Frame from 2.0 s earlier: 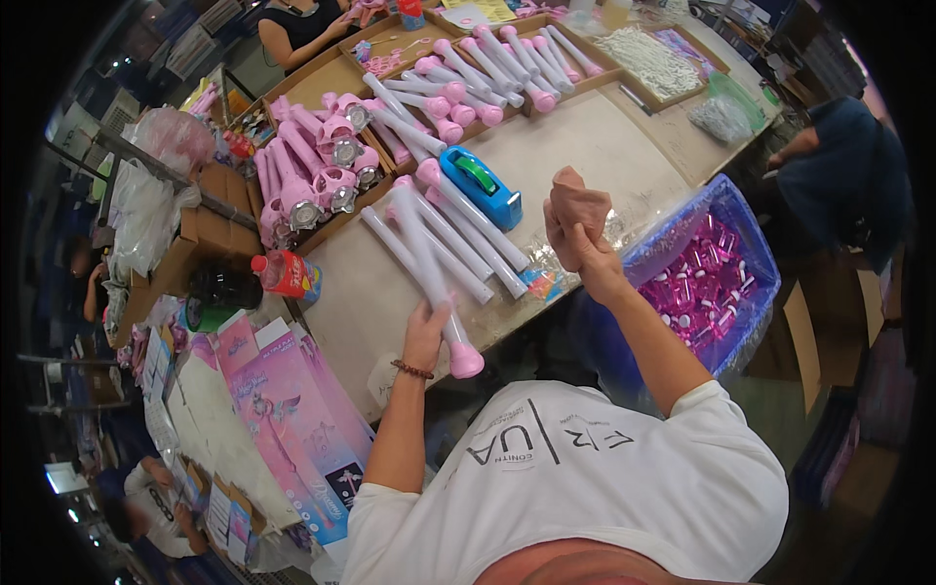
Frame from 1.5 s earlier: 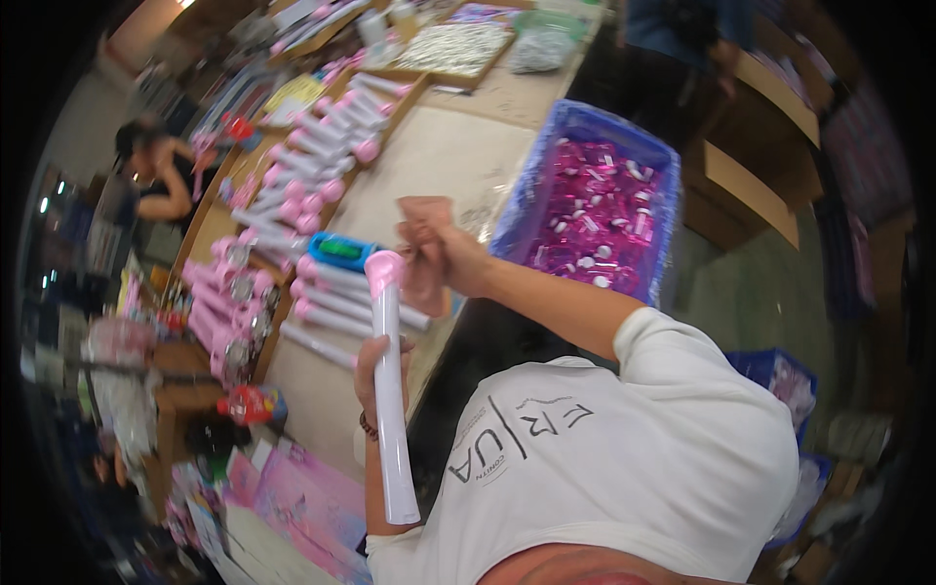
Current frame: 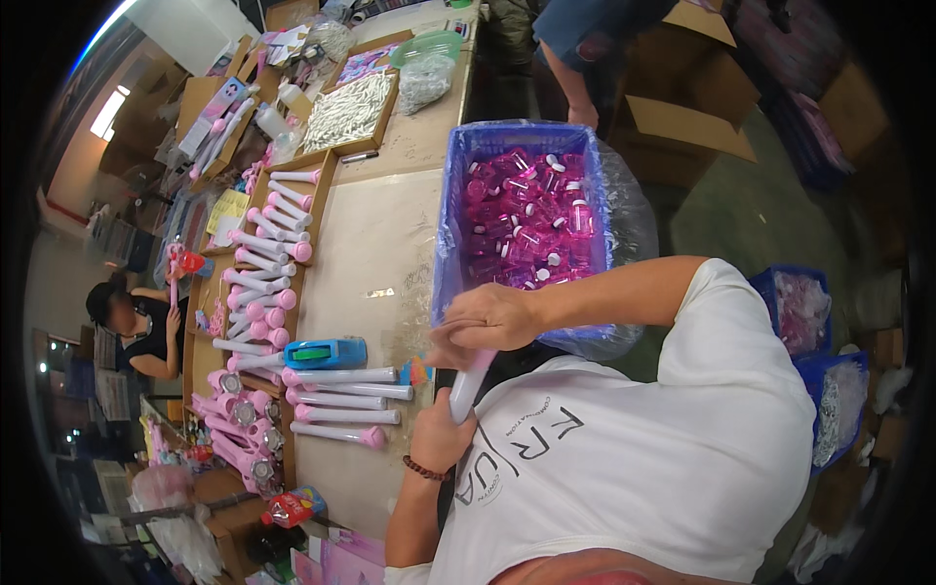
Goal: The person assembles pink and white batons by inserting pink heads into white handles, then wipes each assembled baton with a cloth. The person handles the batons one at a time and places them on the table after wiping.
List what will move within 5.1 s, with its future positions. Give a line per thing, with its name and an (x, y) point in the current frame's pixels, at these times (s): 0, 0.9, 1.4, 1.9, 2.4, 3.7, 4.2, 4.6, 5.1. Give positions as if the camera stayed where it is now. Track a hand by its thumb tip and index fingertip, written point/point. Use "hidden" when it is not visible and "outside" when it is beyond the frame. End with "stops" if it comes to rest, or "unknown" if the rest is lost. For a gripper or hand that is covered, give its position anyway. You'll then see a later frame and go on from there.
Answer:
pinkish-brown wiping cloth: (455, 342) (373, 309) (420, 186) (370, 210) (364, 277) (414, 381) (433, 413) (411, 402) (358, 382)
white baton with pink head: (468, 380) (390, 377) (442, 289) (395, 299) (397, 312) (286, 425) (306, 447) (330, 461) (347, 456)
left hand: (469, 406)/(456, 394) (415, 374)/(399, 373) (485, 370)/(478, 376) (463, 358)/(442, 361) (455, 388)/(445, 379) (244, 420)/(254, 402) (286, 451)/(263, 422) (301, 451)/(302, 442) (329, 440)/(335, 426)
right hand: (453, 336)/(459, 343) (381, 307)/(367, 335) (472, 173)/(416, 205) (377, 237)/(364, 260) (374, 277)/(363, 293) (413, 376)/(401, 378) (389, 399)/(394, 404) (387, 381)/(380, 385) (353, 367)/(341, 363)

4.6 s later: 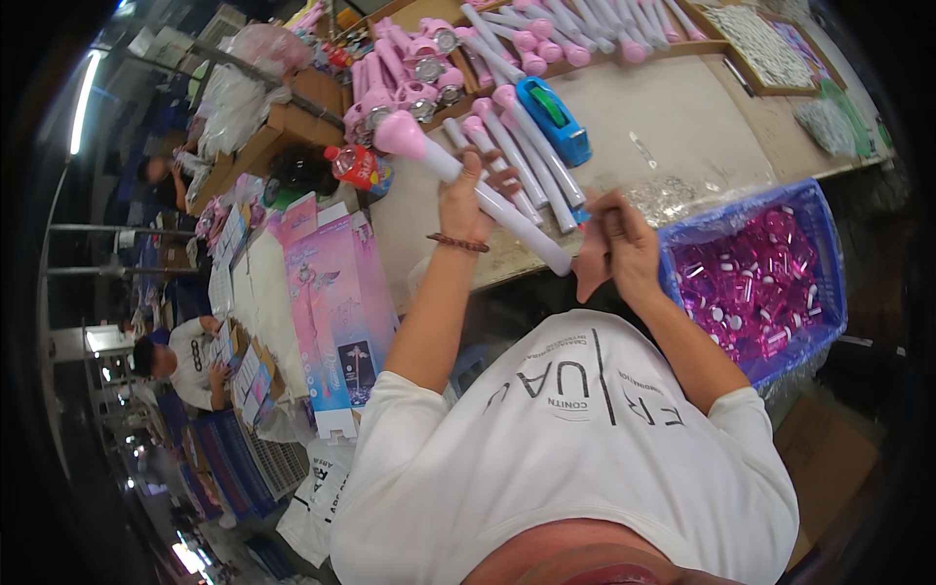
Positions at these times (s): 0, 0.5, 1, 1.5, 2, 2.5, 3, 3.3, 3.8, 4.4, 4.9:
pinkish-brown wiping cloth: (592, 252) (595, 188) (571, 163) (580, 153) (568, 160) (479, 180) (474, 155) (469, 158) (493, 153) (456, 216) (457, 209)
white baton with pink head: (471, 190) (494, 208) (512, 232) (516, 260) (507, 251) (495, 217) (482, 237) (473, 238) (494, 207) (480, 220) (485, 197)
left hand: (464, 154)/(471, 148) (506, 182)/(517, 178) (543, 222)/(542, 225) (523, 238)/(560, 240) (537, 249)/(538, 231) (507, 250)/(498, 236) (497, 279)/(492, 271) (489, 278)/(482, 275) (484, 287)/(475, 265) (486, 293)/(486, 275) (491, 267)/(492, 254)
right hand: (604, 217)/(593, 209) (616, 180)/(598, 156) (583, 165)/(574, 133) (585, 162)/(567, 154) (579, 148)/(533, 150) (553, 148)/(502, 158) (538, 147)/(492, 162) (542, 135)/(476, 143) (548, 128)/(508, 135) (493, 159)/(480, 161) (520, 178)/(496, 179)

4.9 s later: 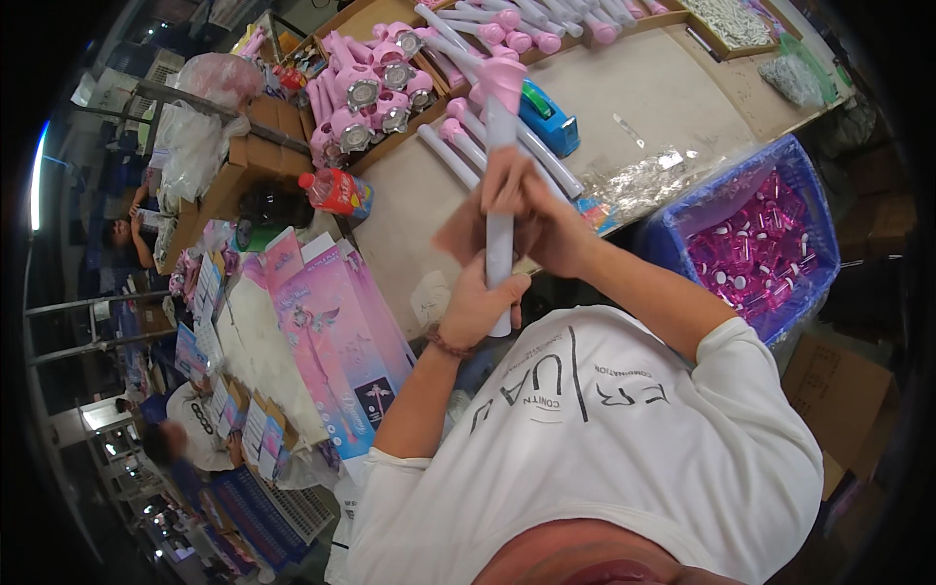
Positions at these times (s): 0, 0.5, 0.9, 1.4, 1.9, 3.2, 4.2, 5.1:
pinkish-brown wiping cloth: (471, 222) (518, 161) (519, 173) (478, 211) (502, 209) (548, 130) (624, 264) (559, 173)
white baton with pink head: (500, 205) (537, 193) (535, 185) (487, 197) (474, 131) hidden hidden hidden
white baton with pink head: (453, 162) (453, 162) (453, 162) (453, 162) (453, 162) (453, 193) (647, 265) (556, 207)
left hand: (521, 279)/(515, 264) (469, 276)/(510, 264) (523, 304)/(526, 290) (489, 332)/(519, 305) (539, 253)/(522, 226) (451, 195)/(443, 174) (627, 311)/(632, 254) (561, 277)/(546, 270)
right hand: (535, 179)/(507, 184) (578, 125)/(550, 114) (566, 144)/(535, 152) (495, 226)/(474, 225) (519, 227)/(504, 221) (572, 99)/(549, 111) (670, 209)/(618, 214) (595, 107)/(557, 123)

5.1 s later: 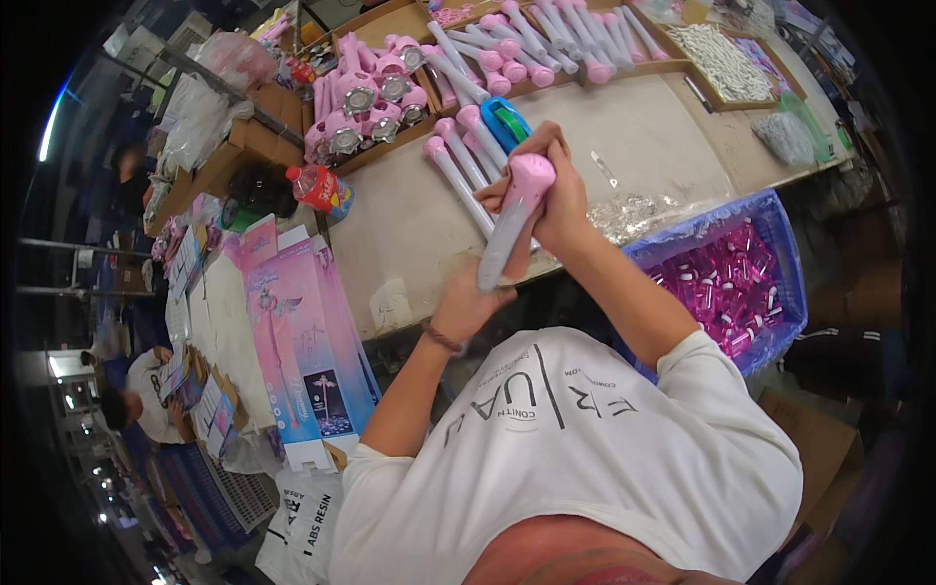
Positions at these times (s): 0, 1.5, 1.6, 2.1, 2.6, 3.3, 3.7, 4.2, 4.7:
pinkish-brown wiping cloth: (512, 197) (493, 193) (506, 189) (475, 175) (513, 200) (511, 191) (444, 275) (456, 309) (531, 296)
white baton with pink head: (507, 230) (497, 221) (478, 214) (498, 207) (492, 206) (495, 239) (461, 235) (446, 254) (397, 209)
left hand: (507, 297)/(494, 290) (488, 284)/(475, 276) (482, 266)/(463, 260) (521, 290)/(511, 287) (485, 286)/(462, 264) (477, 315)/(502, 317) (457, 319)/(490, 324) (387, 218)/(455, 194) (341, 186)/(380, 165)
right hand: (556, 139)/(518, 151) (545, 122)/(500, 134) (556, 132)/(496, 141) (528, 145)/(480, 138) (499, 147)/(466, 167) (544, 137)/(499, 136) (468, 250)/(440, 269) (468, 227)/(445, 256) (525, 217)/(502, 236)

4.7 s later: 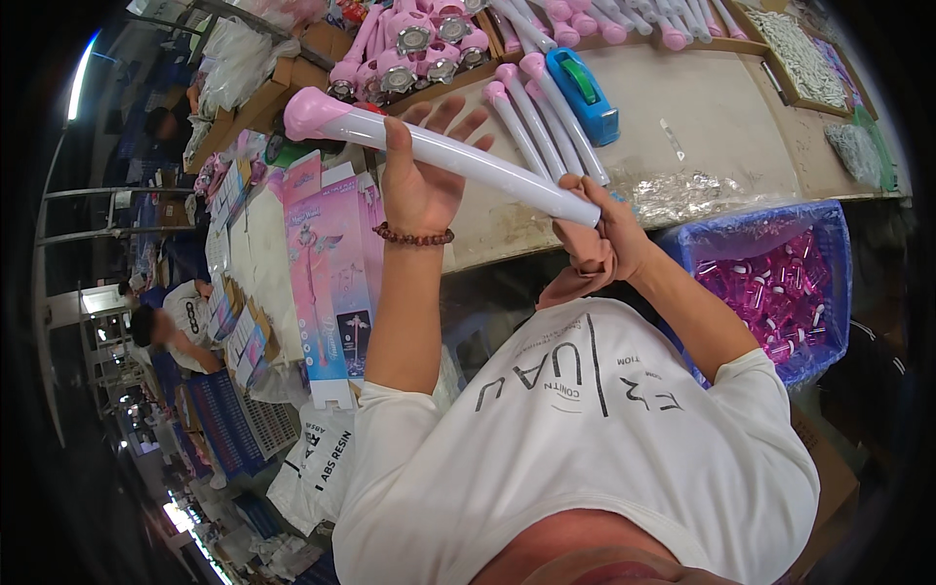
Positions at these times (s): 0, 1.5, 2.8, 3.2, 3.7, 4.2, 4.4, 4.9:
pinkish-brown wiping cloth: (582, 263) (602, 254) (607, 108) (581, 154) (570, 154) (552, 180) (551, 194) (574, 185)
white baton with pink head: (446, 154) (547, 111) hidden hidden hidden hidden hidden hidden
plastic bottle with red cap and label: (370, 127) (370, 127) (376, 130) (358, 145) (461, 208) (454, 209) (446, 203) (417, 173)
left hand: (384, 125)/(430, 105) (510, 181)/(500, 167) (382, 121)/(338, 131) (340, 155)/(312, 140) (499, 229)/(477, 158) (483, 225)/(487, 158) (482, 225)/(485, 159) (426, 167)/(385, 142)
right hand: (586, 178)/(559, 194) (609, 185)/(608, 181) (645, 78)/(635, 73) (622, 143)/(613, 142) (592, 138)/(575, 125) (588, 159)/(565, 155) (586, 163)/(563, 161) (615, 160)/(582, 156)

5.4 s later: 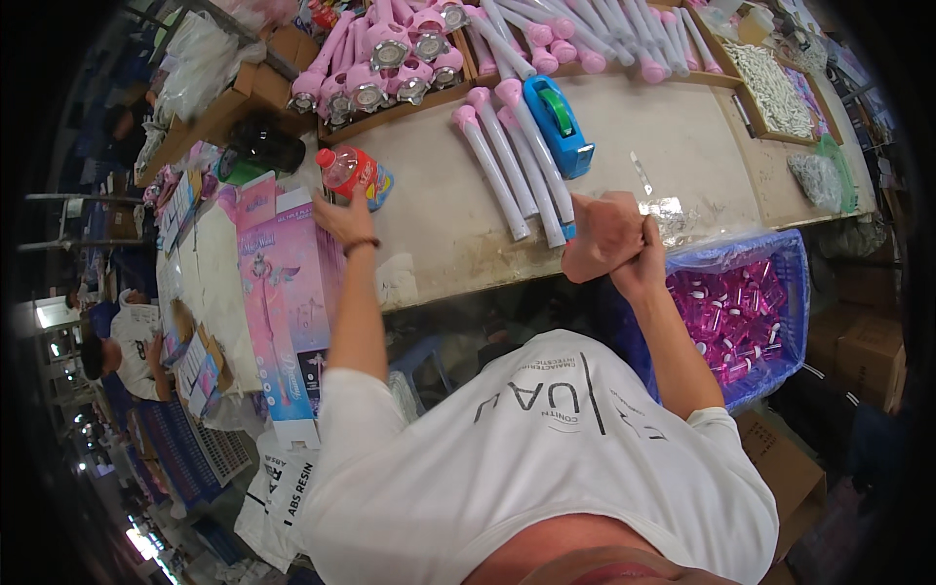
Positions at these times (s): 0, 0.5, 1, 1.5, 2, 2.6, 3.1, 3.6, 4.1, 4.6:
pinkish-brown wiping cloth: (603, 234) (622, 235) (602, 195) (565, 254) (596, 172) (524, 213) (484, 228) (509, 217) (525, 212) (545, 186)
white baton with pink head: (493, 173) (486, 167) (491, 255) (547, 290) (571, 283) (533, 274) (499, 296) (523, 284) (541, 278) (542, 246)
left hand: (368, 187)/(330, 186) (502, 197)/(504, 197) (497, 272)/(489, 264) (518, 317)/(512, 303) (548, 304)/(536, 309) (522, 291)/(515, 285) (515, 315)/(516, 298) (524, 294)/(514, 287) (529, 307)/(515, 304) (524, 289)/(504, 274)
right hand: (648, 217)/(617, 204) (671, 218)/(643, 202) (639, 188)/(623, 175) (571, 241)/(548, 245) (591, 225)/(581, 196) (583, 174)/(554, 179) (563, 175)/(537, 174) (589, 171)/(565, 171) (610, 164)/(588, 156) (618, 156)/(590, 151)

